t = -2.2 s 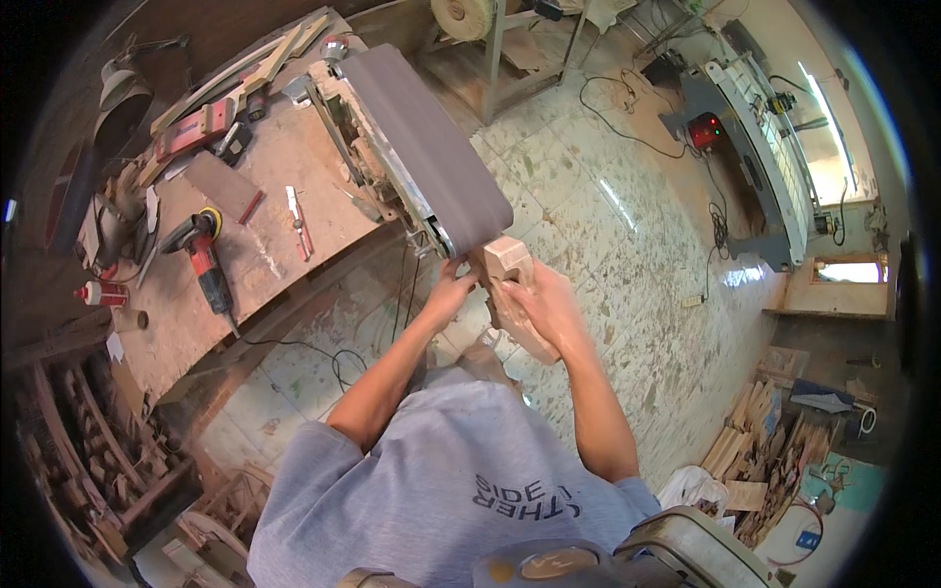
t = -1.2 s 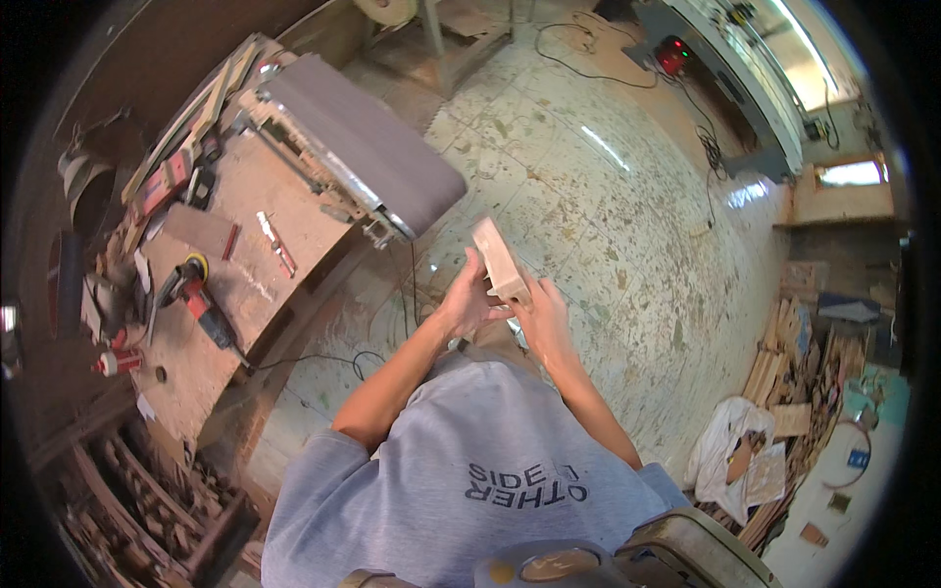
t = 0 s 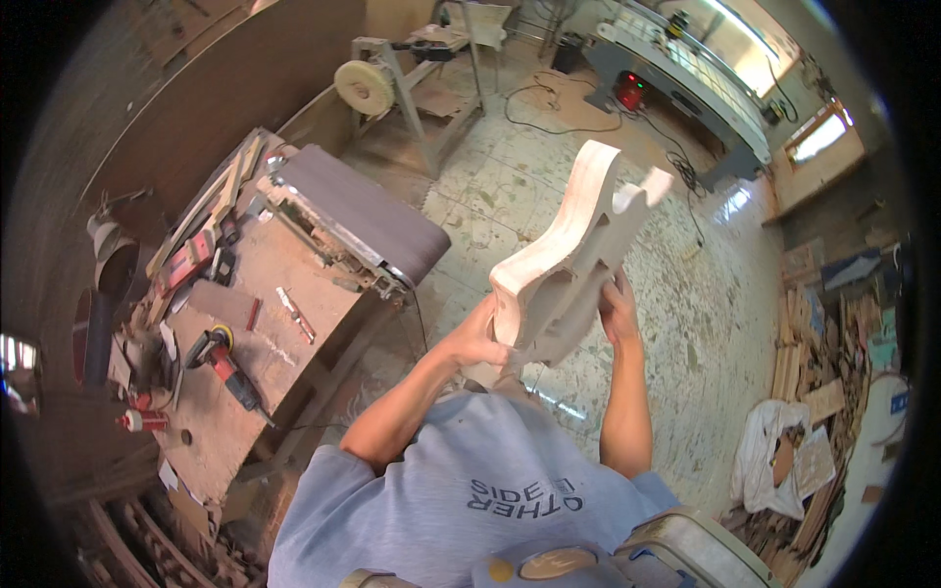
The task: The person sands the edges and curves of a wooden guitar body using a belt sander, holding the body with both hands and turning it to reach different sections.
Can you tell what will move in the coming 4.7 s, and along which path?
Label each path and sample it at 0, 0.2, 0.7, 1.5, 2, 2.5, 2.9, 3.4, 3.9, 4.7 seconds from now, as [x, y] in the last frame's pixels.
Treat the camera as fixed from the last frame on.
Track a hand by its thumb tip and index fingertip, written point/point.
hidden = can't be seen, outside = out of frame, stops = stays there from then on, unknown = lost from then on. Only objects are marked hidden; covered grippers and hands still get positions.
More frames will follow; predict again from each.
wooden guitar body: [570, 265] [576, 261] [528, 239] [533, 266] [527, 233] [522, 240] [529, 263] [578, 315] [568, 335] [554, 319]
left hand: [512, 358]/[527, 278] [483, 329]/[503, 257] [382, 185]/[446, 206] [379, 224]/[448, 236] [359, 197]/[434, 187] [361, 208]/[434, 204] [390, 233]/[444, 235] [479, 281]/[511, 269] [529, 288]/[547, 261] [521, 228]/[535, 223]
right hand: [607, 277]/[600, 252] [618, 290]/[615, 260] [535, 287]/[581, 250] [535, 317]/[575, 284] [529, 285]/[578, 244] [524, 292]/[569, 253] [530, 310]/[571, 274] [626, 322]/[611, 308] [591, 335]/[560, 327] [582, 314]/[553, 334]

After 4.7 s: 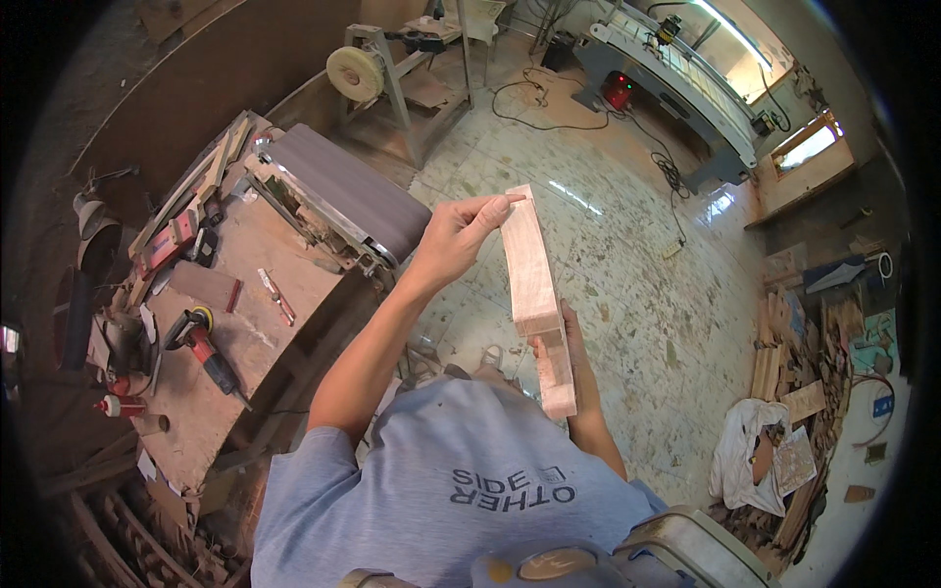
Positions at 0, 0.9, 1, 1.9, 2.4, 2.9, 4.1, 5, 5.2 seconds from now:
wooden guitar body: [538, 298] [542, 332] [531, 338] [476, 305] stops
left hand: [508, 203]/[522, 201] [514, 310]/[494, 254] [495, 299]/[493, 268] [430, 283]/[442, 286] [428, 283]/[444, 285] [428, 277]/[441, 280] [424, 280]/[439, 286] [428, 277]/[439, 282] [422, 280]/[428, 288]
right hand: [566, 296]/[536, 315] [548, 343]/[506, 363] [538, 343]/[494, 364] [495, 293]/[500, 306] [499, 292]/[502, 303] [498, 293]/[501, 303] [489, 287]/[495, 298] [490, 286]/[501, 299] [480, 279]/[492, 295]

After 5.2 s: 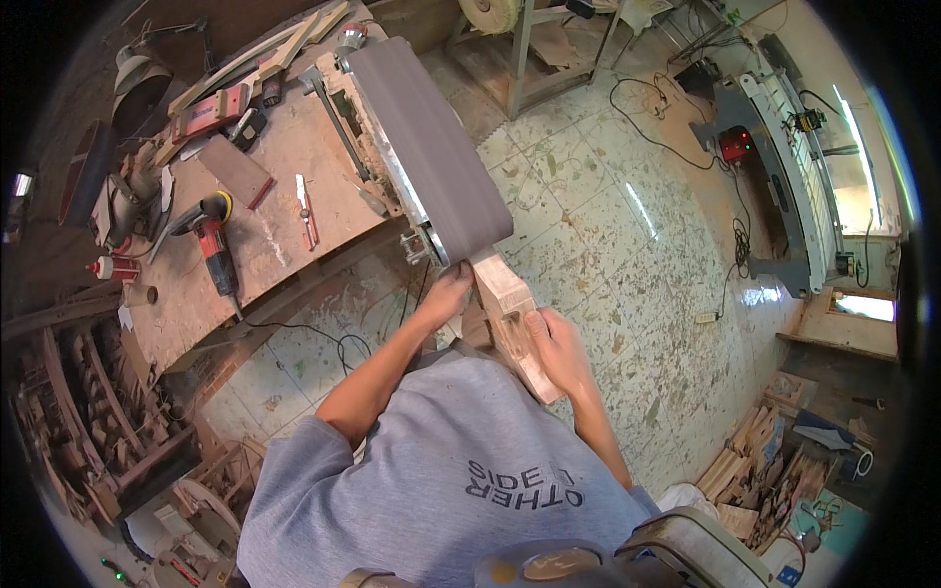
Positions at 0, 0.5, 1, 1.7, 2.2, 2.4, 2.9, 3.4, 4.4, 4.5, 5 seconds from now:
wooden guitar body: [509, 319] [505, 308] [501, 306] [497, 316] [511, 335] [513, 329] [502, 310] [496, 307] [624, 311] [640, 288] [573, 105]
left hand: [468, 265]/[470, 269] [462, 261]/[463, 256] [454, 269]/[457, 265] [468, 273]/[474, 271] [482, 284]/[492, 277] [476, 276]/[484, 265] [464, 261]/[462, 255] [444, 267]/[442, 264] [562, 306]/[589, 269] [557, 276]/[600, 229] [453, 66]/[453, 45]
right hand: [530, 314]/[532, 326] [520, 287]/[528, 305] [510, 277]/[519, 296] [520, 320]/[522, 326] [533, 341]/[536, 346] [531, 330]/[538, 341] [519, 300]/[527, 317] [503, 274]/[513, 295] [649, 381]/[675, 379] [653, 366]/[666, 348] [527, 227]/[579, 198]

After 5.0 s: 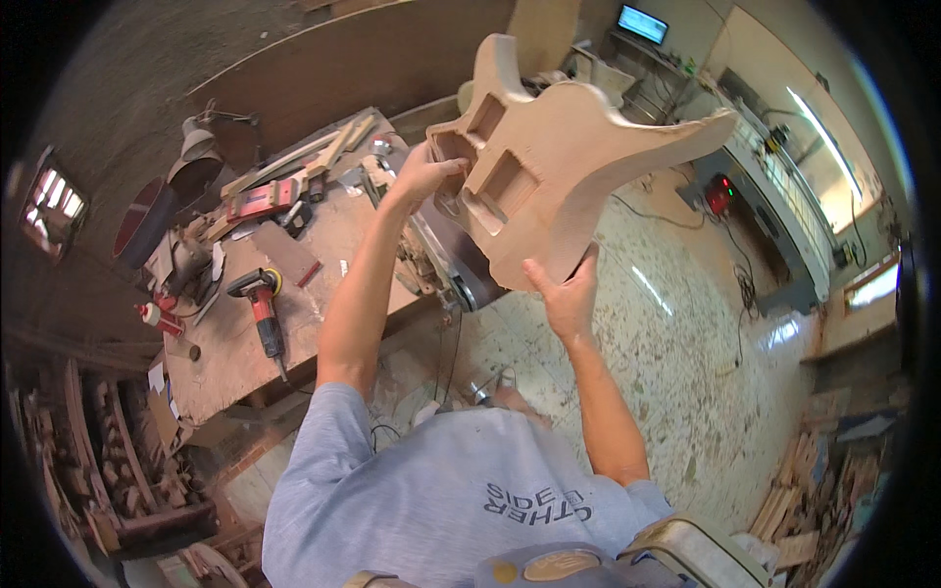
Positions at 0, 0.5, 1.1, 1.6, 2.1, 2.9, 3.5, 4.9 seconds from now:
wooden guitar body: [547, 173] [473, 154] [475, 151] [468, 154] [484, 160] [556, 231] [600, 261] [605, 254]
left hand: [465, 160]/[463, 145] [425, 161]/[427, 153] [427, 154]/[429, 149] [424, 159]/[424, 153] [431, 164]/[432, 163] [464, 194]/[464, 203] [534, 176]/[539, 172] [576, 164]/[565, 175]
right hand: [529, 262]/[563, 238] [473, 239]/[507, 214] [470, 236]/[501, 210] [467, 244]/[499, 217] [478, 249]/[512, 224] [642, 228]/[605, 244] [677, 263]/[641, 251] [649, 260]/[619, 255]

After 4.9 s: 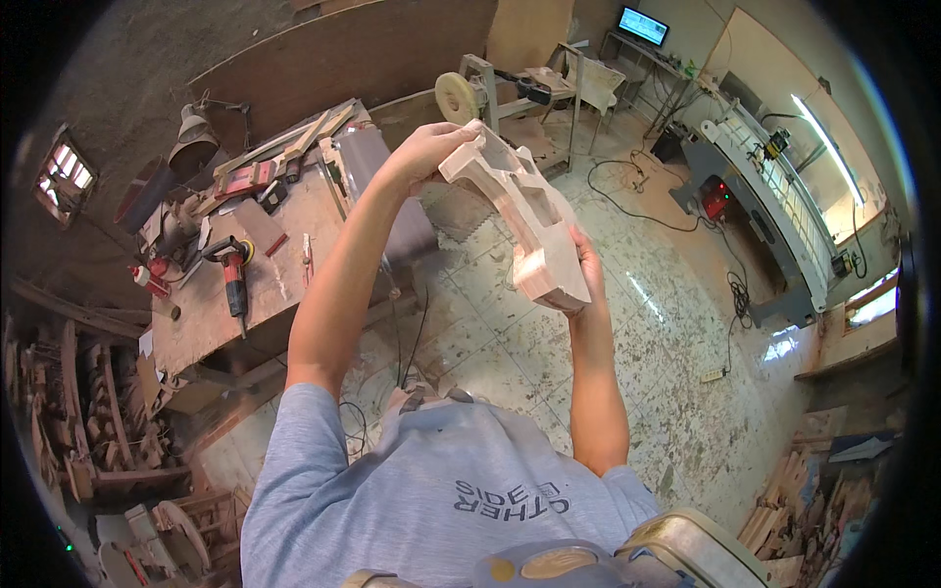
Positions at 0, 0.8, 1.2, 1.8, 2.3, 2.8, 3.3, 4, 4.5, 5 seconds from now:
wooden guitar body: [522, 218] [429, 131] [411, 125] [409, 119] [412, 118] [416, 119] [464, 128] [558, 192] [584, 209] [586, 204]
left hand: [478, 126]/[479, 141] [386, 136]/[383, 120] [382, 141]/[378, 132] [382, 138]/[378, 131] [388, 139]/[384, 132] [389, 140]/[385, 131] [373, 94]/[401, 103] [538, 101]/[538, 124] [587, 119]/[582, 138] [566, 120]/[546, 116]
right hand: [575, 227]/[546, 223] [396, 149]/[444, 121] [370, 146]/[410, 120] [365, 147]/[408, 120] [360, 148]/[405, 126] [367, 150]/[411, 125] [523, 119]/[523, 126] [580, 222]/[556, 219] [573, 246]/[540, 257] [576, 234]/[534, 242]

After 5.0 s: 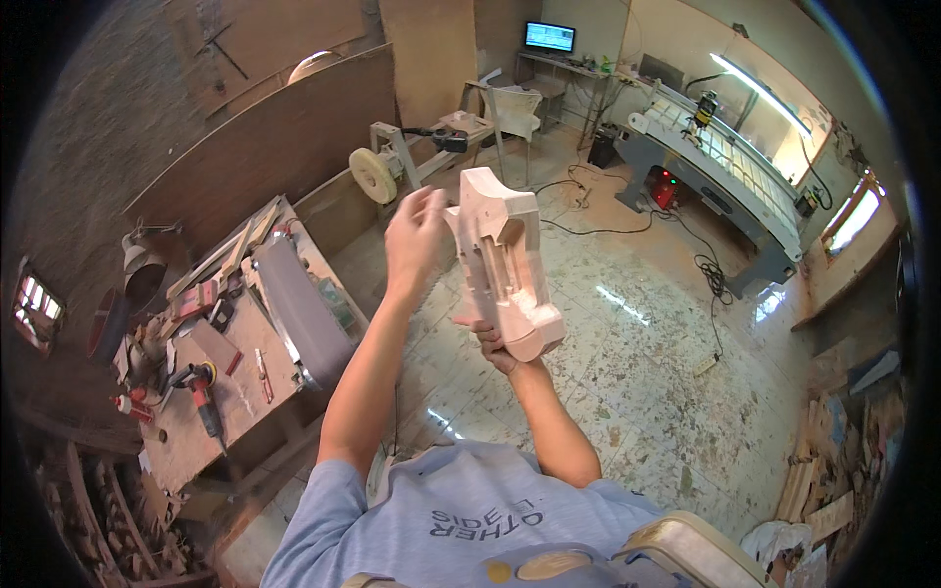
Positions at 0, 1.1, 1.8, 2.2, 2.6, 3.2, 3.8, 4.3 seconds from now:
wooden guitar body: [501, 265] [556, 280] [345, 208] [287, 248] [310, 236] stops
left hand: [441, 194]/[428, 190] [474, 291]/[510, 297] [288, 243]/[287, 236] [234, 241]/[268, 237] [258, 223]/[289, 227] [256, 220]/[284, 223] [243, 236]/[271, 242] [255, 226]/[283, 230]
right hand: [498, 300]/[458, 319] [549, 204]/[467, 195] [393, 302]/[399, 265] [308, 351]/[315, 318] [317, 337]/[335, 316] [311, 331]/[328, 316] [333, 325]/[346, 313] [324, 333]/[338, 312]

